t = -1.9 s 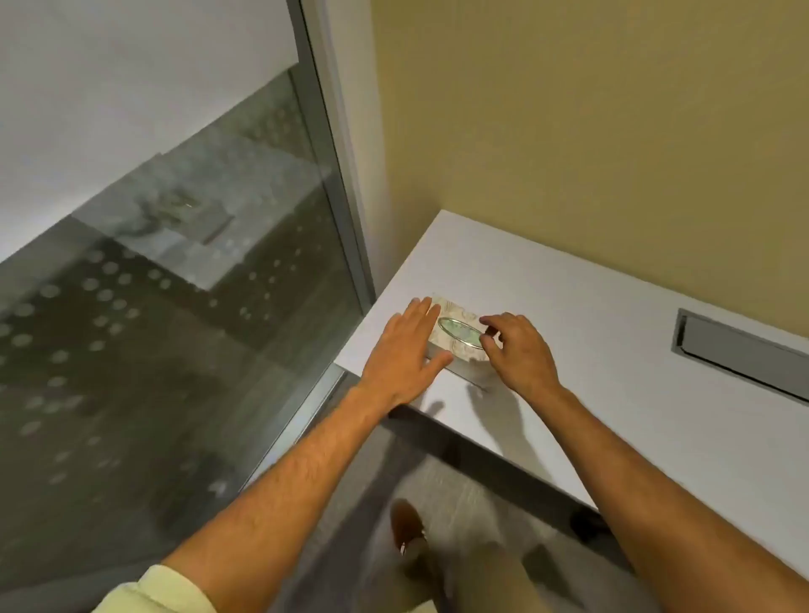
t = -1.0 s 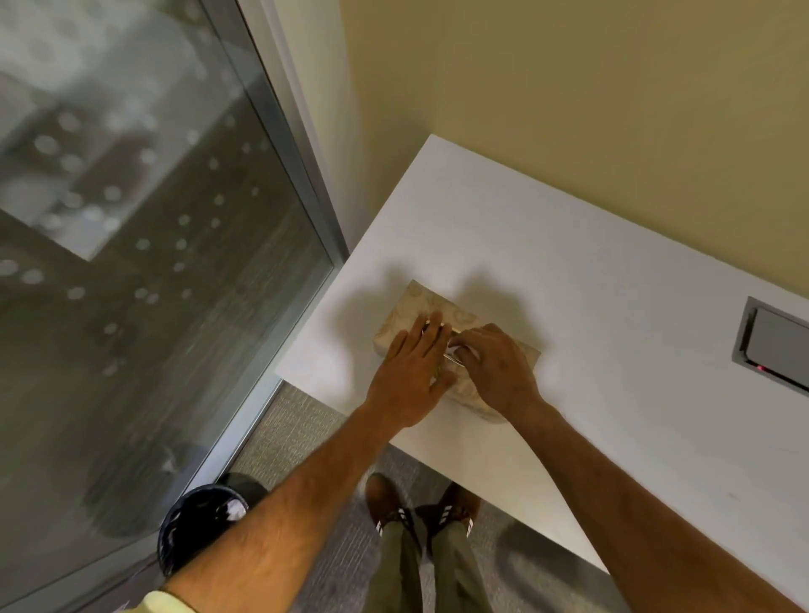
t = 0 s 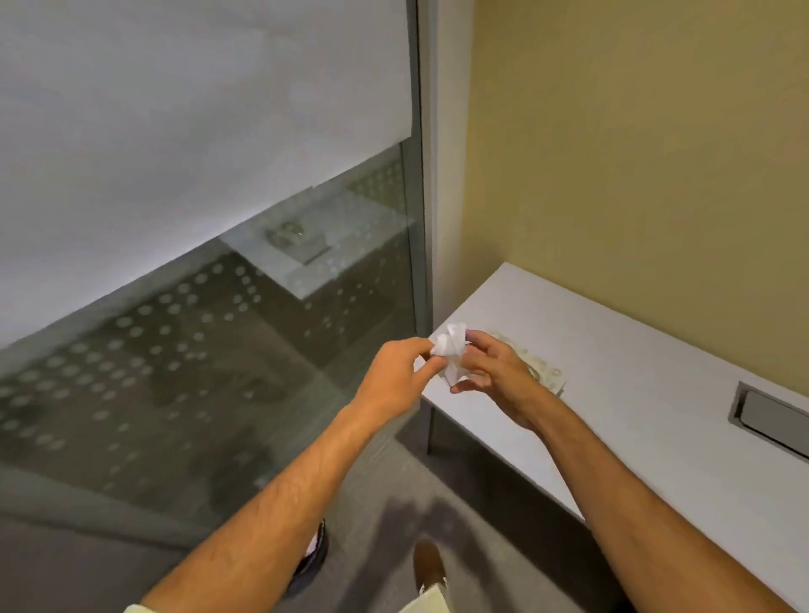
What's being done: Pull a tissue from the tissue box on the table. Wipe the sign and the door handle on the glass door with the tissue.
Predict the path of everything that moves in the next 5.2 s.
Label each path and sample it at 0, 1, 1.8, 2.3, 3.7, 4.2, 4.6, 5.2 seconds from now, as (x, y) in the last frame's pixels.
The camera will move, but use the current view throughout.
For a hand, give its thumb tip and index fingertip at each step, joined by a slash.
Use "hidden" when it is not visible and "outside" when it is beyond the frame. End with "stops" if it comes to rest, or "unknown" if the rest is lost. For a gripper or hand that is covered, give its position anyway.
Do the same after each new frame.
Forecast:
white paper tissue: (451, 351) outside outside outside outside outside outside outside
left hand: (442, 355)/(437, 362) outside outside outside outside outside outside outside
right hand: (453, 350)/(451, 332) outside outside outside outside outside outside outside

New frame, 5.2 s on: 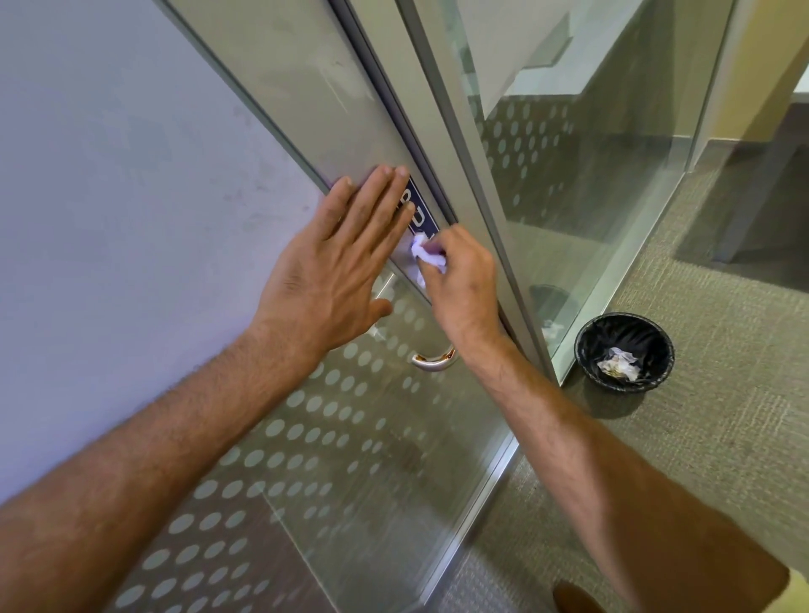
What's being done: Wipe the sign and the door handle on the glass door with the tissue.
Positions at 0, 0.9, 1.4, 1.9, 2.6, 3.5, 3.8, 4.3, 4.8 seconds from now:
white paper tissue: (426, 255) (472, 296) (459, 334) (447, 345) (421, 362) (441, 344) (414, 344) (496, 289) (417, 230)
right hand: (416, 252)/(424, 262) (502, 307)/(471, 298) (474, 342)/(460, 341) (449, 358)/(443, 345) (428, 376)/(426, 371) (451, 352)/(442, 339) (419, 353)/(420, 344) (500, 290)/(499, 282) (417, 226)/(419, 223)

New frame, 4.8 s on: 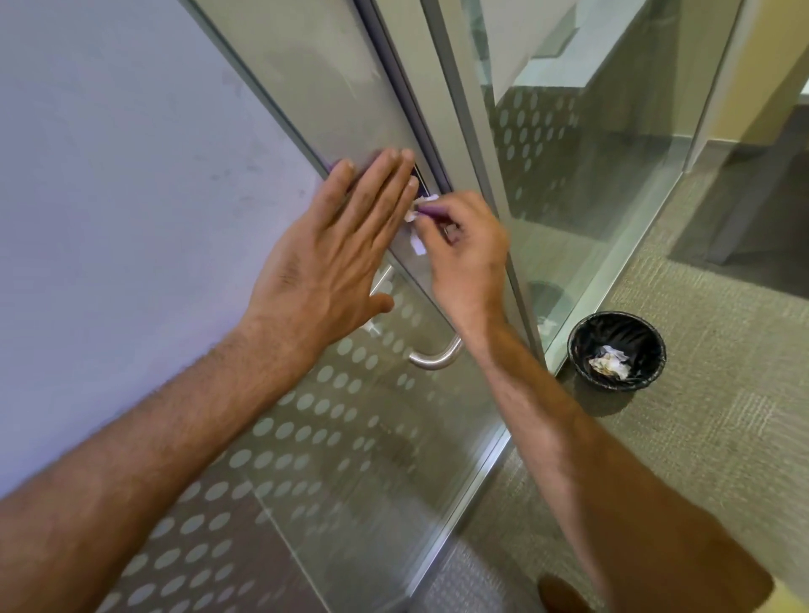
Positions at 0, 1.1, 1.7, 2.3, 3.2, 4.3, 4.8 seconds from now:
white paper tissue: (420, 221) (456, 268) (486, 263) (448, 266) (437, 288) (490, 300) (458, 371)
right hand: (420, 216)/(422, 213) (461, 263)/(461, 259) (495, 279)/(487, 250) (457, 270)/(448, 260) (431, 280)/(436, 281) (490, 291)/(486, 286) (456, 362)/(459, 363)

